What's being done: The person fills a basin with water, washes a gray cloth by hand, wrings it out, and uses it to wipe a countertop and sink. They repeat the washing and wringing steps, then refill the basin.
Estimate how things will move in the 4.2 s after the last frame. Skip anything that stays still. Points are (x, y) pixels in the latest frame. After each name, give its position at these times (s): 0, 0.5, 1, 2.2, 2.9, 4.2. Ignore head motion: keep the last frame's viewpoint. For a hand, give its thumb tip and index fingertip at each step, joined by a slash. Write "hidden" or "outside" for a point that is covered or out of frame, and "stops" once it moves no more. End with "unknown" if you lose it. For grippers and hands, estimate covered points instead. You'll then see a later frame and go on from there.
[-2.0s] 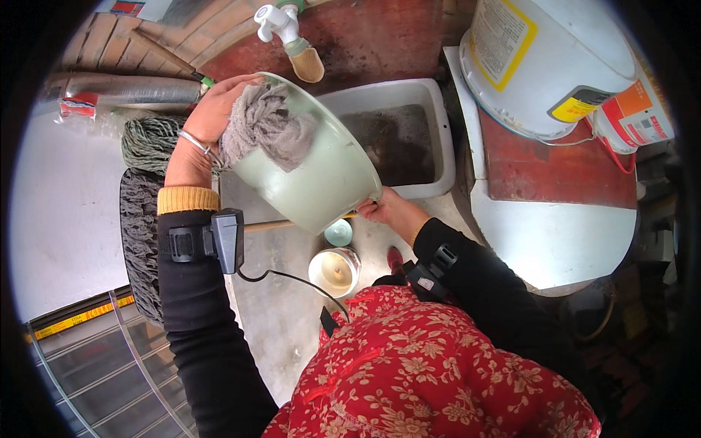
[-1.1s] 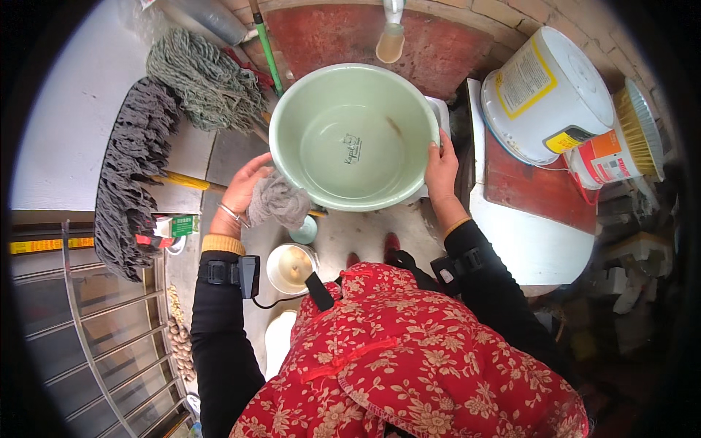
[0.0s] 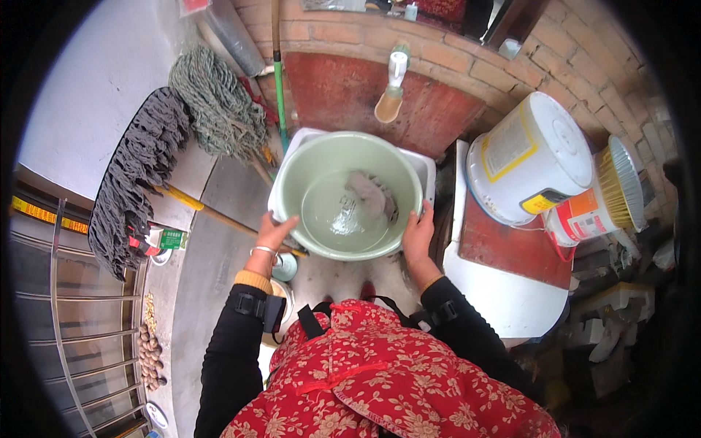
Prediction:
light green plastic basin: (348, 195) (357, 190) (361, 184) (362, 186) (358, 183) (349, 174)
left hand: (299, 218)/(282, 214) (316, 223)/(318, 215) (328, 216)/(324, 207) (333, 219)/(325, 211) (320, 211)/(325, 207) (306, 198)/(309, 200)
right hand: (413, 213)/(423, 202) (424, 128)/(442, 105) (422, 71)/(422, 64) (445, 196)/(447, 189) (399, 317)/(398, 313) (420, 370)/(415, 370)

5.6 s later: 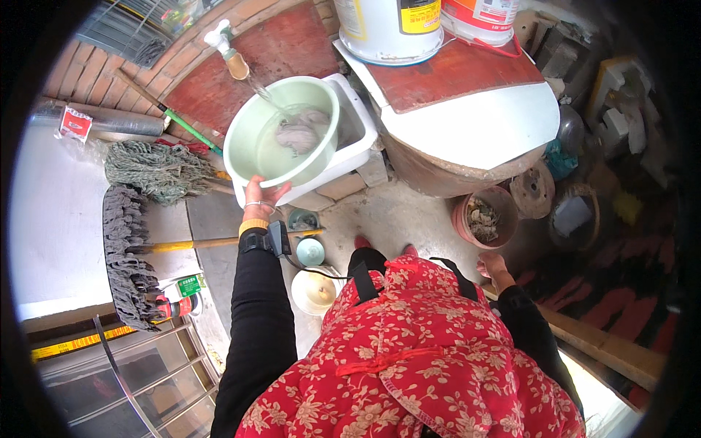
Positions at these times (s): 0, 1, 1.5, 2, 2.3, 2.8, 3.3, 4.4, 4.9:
left hand: (262, 176)/(273, 177) (265, 177)/(271, 174) (265, 176)/(272, 178) (265, 176)/(272, 174) (266, 176)/(271, 174) (267, 176)/(272, 173) (272, 176)/(280, 169) (294, 170)/(280, 171) (289, 169)/(293, 169)
right hand: (480, 254)/(478, 258) (479, 246)/(478, 249) (478, 245)/(477, 249) (477, 245)/(476, 250) (477, 247)/(476, 250) (476, 247)/(475, 250) (398, 175)/(392, 172) (204, 44)/(214, 19) (204, 35)/(221, 13)

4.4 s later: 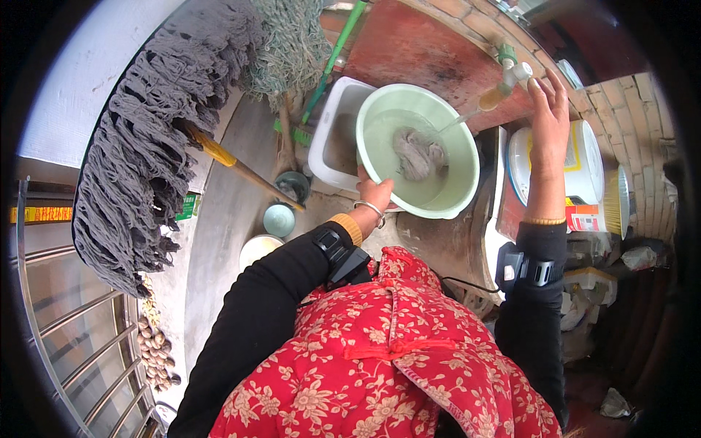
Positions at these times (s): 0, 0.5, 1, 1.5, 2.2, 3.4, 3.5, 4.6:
light green plastic basin: (417, 151) (415, 151) (414, 153) (413, 162) (430, 209) (339, 257) (336, 257) (297, 340)
left hand: (391, 184)/(367, 163) (388, 180)/(381, 175) (381, 188)/(371, 174) (370, 193)/(369, 182) (380, 250)/(379, 233) (298, 315)/(296, 294) (296, 316)/(294, 295) (328, 373)/(314, 363)
right hand: (534, 82)/(545, 70) (550, 89)/(553, 79) (455, 207)/(463, 207) (438, 217)/(432, 211) (451, 264)/(442, 250) (391, 301)/(386, 292) (390, 300)/(384, 290) (338, 305)/(323, 297)

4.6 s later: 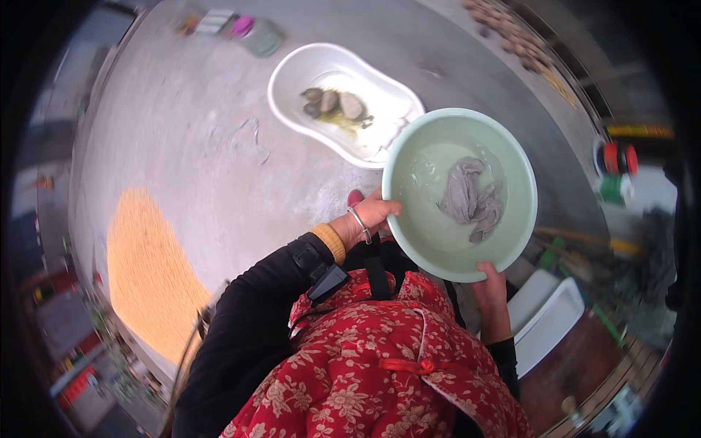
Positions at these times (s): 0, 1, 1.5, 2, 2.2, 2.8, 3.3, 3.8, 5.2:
light green plastic basin: (460, 195) (280, 132) (224, 163) (186, 180) (181, 182) (206, 176) (218, 180) (217, 181) (208, 186)
gray cloth: (471, 197) (471, 197) (471, 197) (471, 197) (471, 197) (471, 197) (471, 197) (471, 197) (213, 201)
left hand: (403, 209)/(409, 193) (268, 186)/(270, 179) (234, 209)/(237, 203) (198, 211)/(202, 210) (193, 205)/(197, 208) (216, 192)/(218, 196) (228, 195)/(229, 199) (225, 203)/(230, 210) (218, 208)/(217, 209)
right hand: (482, 263)/(483, 245) (341, 128)/(339, 123) (259, 135)/(259, 131) (203, 146)/(206, 144) (193, 148)/(196, 148) (213, 151)/(214, 149) (223, 158)/(225, 155) (216, 165)/(209, 168) (216, 203)/(215, 200)

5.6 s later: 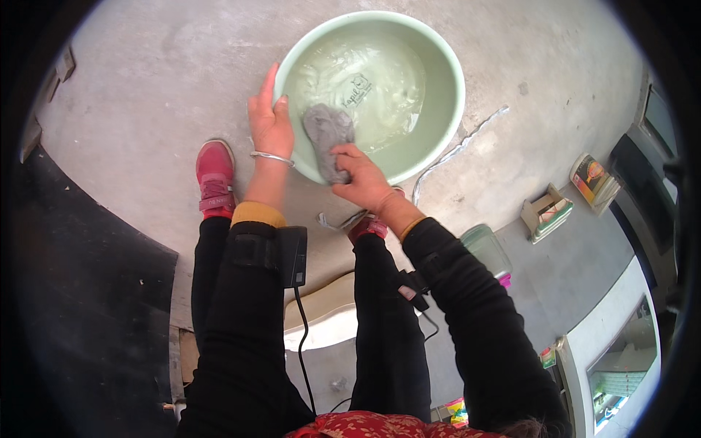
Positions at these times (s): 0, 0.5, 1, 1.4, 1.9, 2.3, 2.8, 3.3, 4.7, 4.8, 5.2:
gray cloth: (329, 137) (410, 105) (408, 62) (388, 110) (373, 95) (337, 105) (366, 91) (343, 65) (353, 89) (366, 113) (394, 170)
left hand: (283, 100)/(275, 68) (278, 96)/(273, 65) (276, 94)/(267, 68) (276, 98)/(267, 74) (278, 101)/(269, 76) (279, 102)/(269, 77) (282, 102)/(272, 76) (282, 98)/(275, 75) (314, 86)/(302, 86) (315, 84)/(305, 85) (336, 93)/(362, 103)
right hand: (338, 185)/(342, 170) (435, 111)/(427, 90) (453, 92)/(441, 77) (385, 147)/(387, 142) (409, 93)/(409, 89) (368, 115)/(379, 100) (419, 93)/(413, 84) (324, 58)/(317, 51) (380, 136)/(376, 116) (394, 164)/(386, 139) (429, 187)/(434, 154)

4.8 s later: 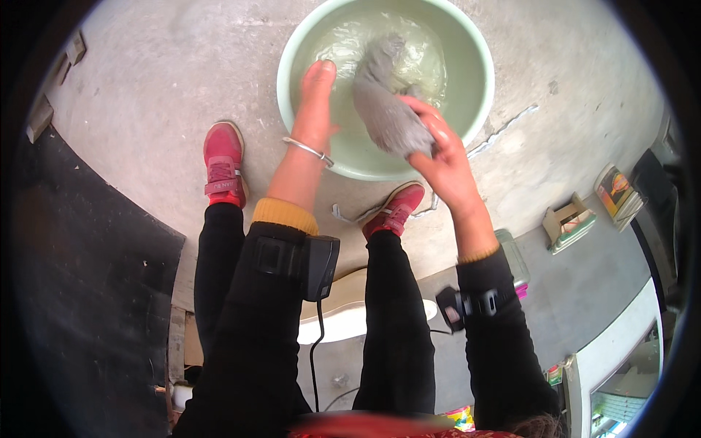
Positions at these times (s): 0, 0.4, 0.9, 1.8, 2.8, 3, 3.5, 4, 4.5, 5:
gray cloth: (388, 101) (416, 165) (389, 105) (368, 85) (409, 165) (415, 152) (402, 100) (376, 73) (360, 83) (396, 166)
left hand: (328, 62)/(320, 66) (352, 73)/(382, 87) (376, 77)/(385, 78) (342, 63)/(313, 51) (346, 66)/(344, 66) (350, 79)/(389, 87) (381, 82)/(395, 85) (332, 59)/(316, 63) (333, 66)/(309, 62) (346, 64)/(355, 66)
right hand: (414, 155)/(407, 126) (452, 182)/(460, 144) (378, 106)/(399, 90) (389, 100)/(405, 82) (440, 203)/(445, 157) (444, 172)/(452, 132) (391, 100)/(400, 80) (426, 69)/(428, 68) (388, 107)/(401, 91) (422, 209)/(429, 183)

